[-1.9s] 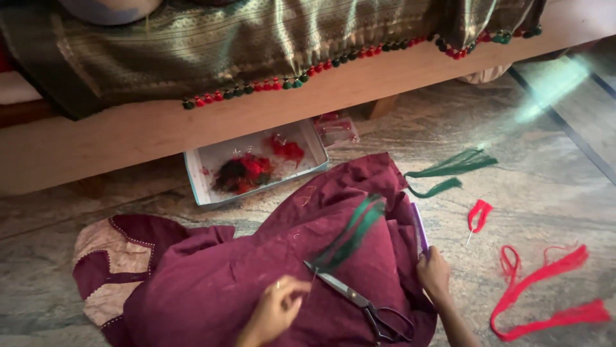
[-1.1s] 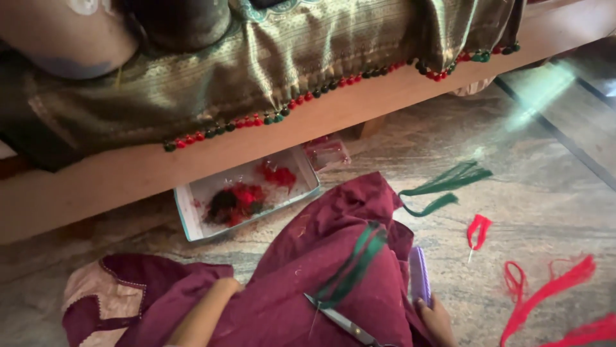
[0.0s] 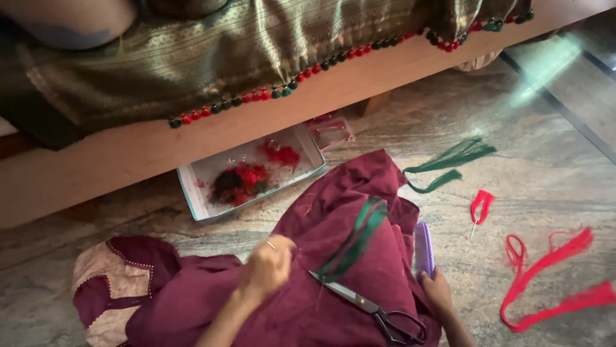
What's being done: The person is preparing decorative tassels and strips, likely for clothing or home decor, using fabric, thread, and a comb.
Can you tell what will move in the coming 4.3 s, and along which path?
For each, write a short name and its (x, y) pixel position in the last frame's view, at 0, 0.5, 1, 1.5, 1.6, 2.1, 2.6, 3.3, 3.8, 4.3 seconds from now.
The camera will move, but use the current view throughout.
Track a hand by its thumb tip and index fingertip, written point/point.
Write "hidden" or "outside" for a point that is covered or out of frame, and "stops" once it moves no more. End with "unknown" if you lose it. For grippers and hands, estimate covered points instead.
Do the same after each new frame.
green thread bundle on a needle: (356, 241) (355, 239) (399, 172) (373, 223) (363, 237) (365, 231) (365, 203) (336, 163) (340, 163) (332, 174)
purple comb: (424, 251) (457, 233) (479, 215) (348, 239) (368, 214) (443, 212) (432, 214) (380, 115) (380, 120) (373, 125)
left hand: (289, 256)/(291, 252) (323, 298)/(327, 295) (420, 124)/(425, 120) (351, 255)/(356, 252) (345, 258)/(351, 256) (339, 251)/(344, 246) (347, 182)/(354, 175) (335, 116)/(346, 96) (334, 132)/(340, 114) (319, 144)/(318, 141)
right hand: (424, 272)/(427, 270) (450, 249)/(451, 250) (470, 232)/(468, 230) (385, 250)/(384, 239) (384, 242)/(384, 233) (438, 222)/(444, 207) (420, 204)/(414, 197) (345, 123)/(346, 115) (343, 120)/(341, 118) (339, 131)/(337, 128)

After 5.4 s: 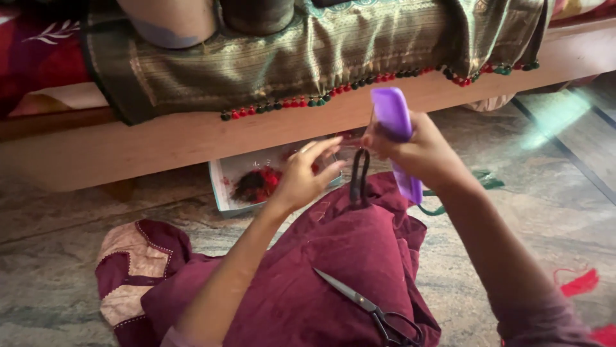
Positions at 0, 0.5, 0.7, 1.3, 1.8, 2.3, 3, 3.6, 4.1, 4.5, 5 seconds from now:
green thread bundle on a needle: (359, 175) (365, 201) (382, 201) (375, 229) (374, 235) (353, 241) (338, 241) (338, 245) (332, 249) (332, 248) (336, 244)
purple comb: (398, 144) (424, 158) (458, 206) (400, 226) (366, 248) (383, 228) (346, 229) (375, 224) (371, 226) (375, 224) (354, 231)
left hand: (338, 165)/(336, 145) (387, 157)/(392, 154) (411, 150)/(415, 143) (355, 246)/(358, 249) (345, 245)/(351, 244) (321, 248)/(326, 246) (310, 246)/(312, 241) (296, 253)/(297, 248) (288, 257)/(288, 253) (286, 257)/(285, 253) (295, 256)/(295, 250)
right hand: (368, 141)/(370, 142) (402, 148)/(401, 142) (458, 181)/(459, 182) (409, 250)/(412, 240) (393, 255)/(389, 245) (394, 246)/(396, 239) (367, 251)/(364, 244) (385, 244)/(383, 232) (389, 241)/(390, 238) (381, 244)/(384, 243) (375, 244)/(372, 235)

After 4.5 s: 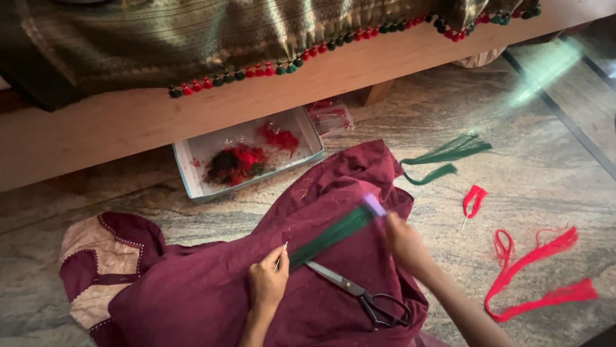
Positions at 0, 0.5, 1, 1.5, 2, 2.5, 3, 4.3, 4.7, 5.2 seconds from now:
green thread bundle on a needle: (331, 236) (335, 232) (338, 231) (335, 229) (340, 223) (332, 228) (424, 162) (349, 234) (342, 237) (332, 237)
purple comb: (375, 207) (353, 217) (382, 199) (355, 214) (344, 250) (447, 222) (471, 210) (404, 184) (392, 189) (376, 205)
left hand: (283, 250)/(282, 245) (293, 248)/(292, 242) (292, 251)/(291, 245) (294, 251)/(293, 246) (291, 252)/(290, 247) (294, 247)/(297, 243) (427, 131)/(437, 123) (306, 249)/(309, 237) (297, 253)/(298, 244) (288, 256)/(289, 245)
right hand: (383, 228)/(385, 226) (377, 229)/(373, 219) (389, 223)/(386, 216) (381, 237)/(370, 221) (359, 260)/(344, 240) (448, 209)/(454, 196) (462, 225)/(461, 226) (398, 212)/(401, 208) (390, 219)/(389, 215) (390, 244)/(390, 233)

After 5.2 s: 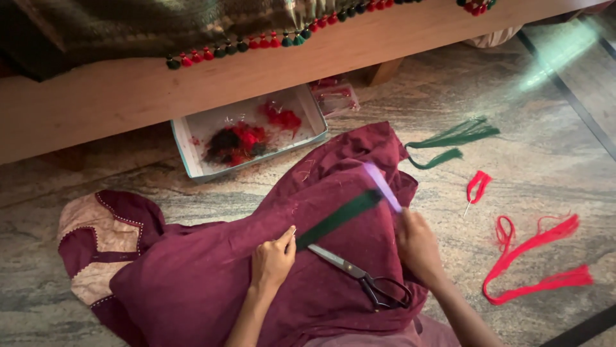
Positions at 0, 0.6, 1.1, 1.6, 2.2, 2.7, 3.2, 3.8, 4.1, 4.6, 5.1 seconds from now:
green thread bundle on a needle: (338, 219) (338, 216) (337, 219) (428, 163) (373, 190) (348, 205) (335, 220) (337, 214) (337, 215) (335, 214) (330, 214)
purple comb: (383, 188) (397, 199) (468, 191) (477, 214) (384, 202) (397, 186) (387, 199) (349, 227) (397, 197) (337, 222) (387, 194)
left hand: (293, 237)/(294, 227) (292, 239)/(293, 228) (290, 239)/(289, 232) (433, 105)/(446, 99) (344, 215)/(350, 214) (308, 228)/(312, 225) (289, 236)/(290, 226) (288, 240)/(289, 231) (288, 240)/(289, 231) (285, 242)/(286, 232) (281, 243)/(280, 234)
right hand: (397, 227)/(397, 217) (409, 236)/(411, 222) (457, 217)/(456, 215) (467, 228)/(464, 224) (408, 242)/(403, 223) (414, 220)/(412, 206) (409, 235)/(406, 222) (387, 264)/(376, 239) (409, 240)/(409, 228) (373, 268)/(373, 239) (402, 234)/(404, 220)

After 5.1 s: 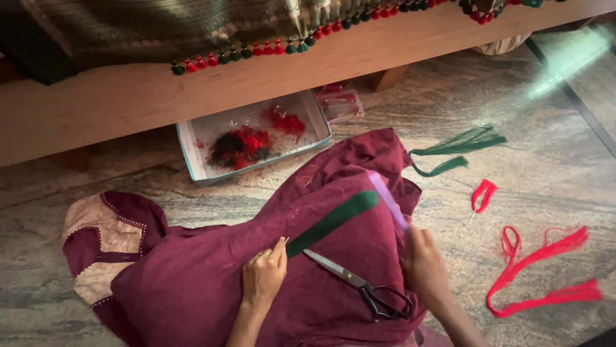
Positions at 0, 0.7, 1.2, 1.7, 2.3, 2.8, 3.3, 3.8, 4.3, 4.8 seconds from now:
green thread bundle on a needle: (332, 221) (339, 217) (302, 184) (253, 158) (248, 145) (253, 145) (242, 140) (245, 140) (235, 135) (227, 144)
purple comb: (389, 202) (412, 216) stops
left hand: (282, 249)/(282, 239) (286, 210)/(291, 206) (251, 140)/(257, 135) (180, 74)/(181, 71) (204, 71)/(200, 71) (197, 72)/(193, 76) (195, 71)/(193, 76) (195, 71)/(192, 76) (203, 75)/(200, 78) (201, 72)/(208, 82)
right hand: (404, 243)/(407, 228) (376, 196)/(379, 193) (274, 139)/(272, 137) (242, 111)/(241, 103) (230, 102)/(226, 98) (228, 97)/(225, 94) (222, 92)/(219, 88) (221, 94)/(218, 88) (218, 88)/(216, 87) (218, 90)/(217, 91)

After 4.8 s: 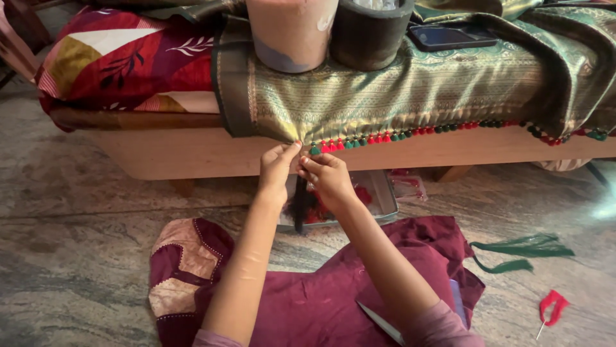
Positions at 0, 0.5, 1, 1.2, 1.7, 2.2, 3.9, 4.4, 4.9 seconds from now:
green thread bundle on a needle: (300, 200) (308, 198) (307, 195) (306, 195) (307, 185) (304, 188) (297, 125) (298, 88) (300, 107)
left hand: (297, 143)/(299, 151) (287, 136)/(294, 138) (303, 133)/(304, 141) (301, 134)/(304, 140) (298, 147)/(290, 117) (299, 143)/(307, 136) (284, 158)/(298, 152) (282, 159)/(295, 156) (283, 156)/(280, 145)
right hand: (305, 159)/(303, 159) (302, 151)/(299, 145) (305, 147)/(301, 147) (307, 147)/(302, 149) (308, 140)/(305, 135) (303, 133)/(303, 131) (321, 18)/(319, 19) unknown

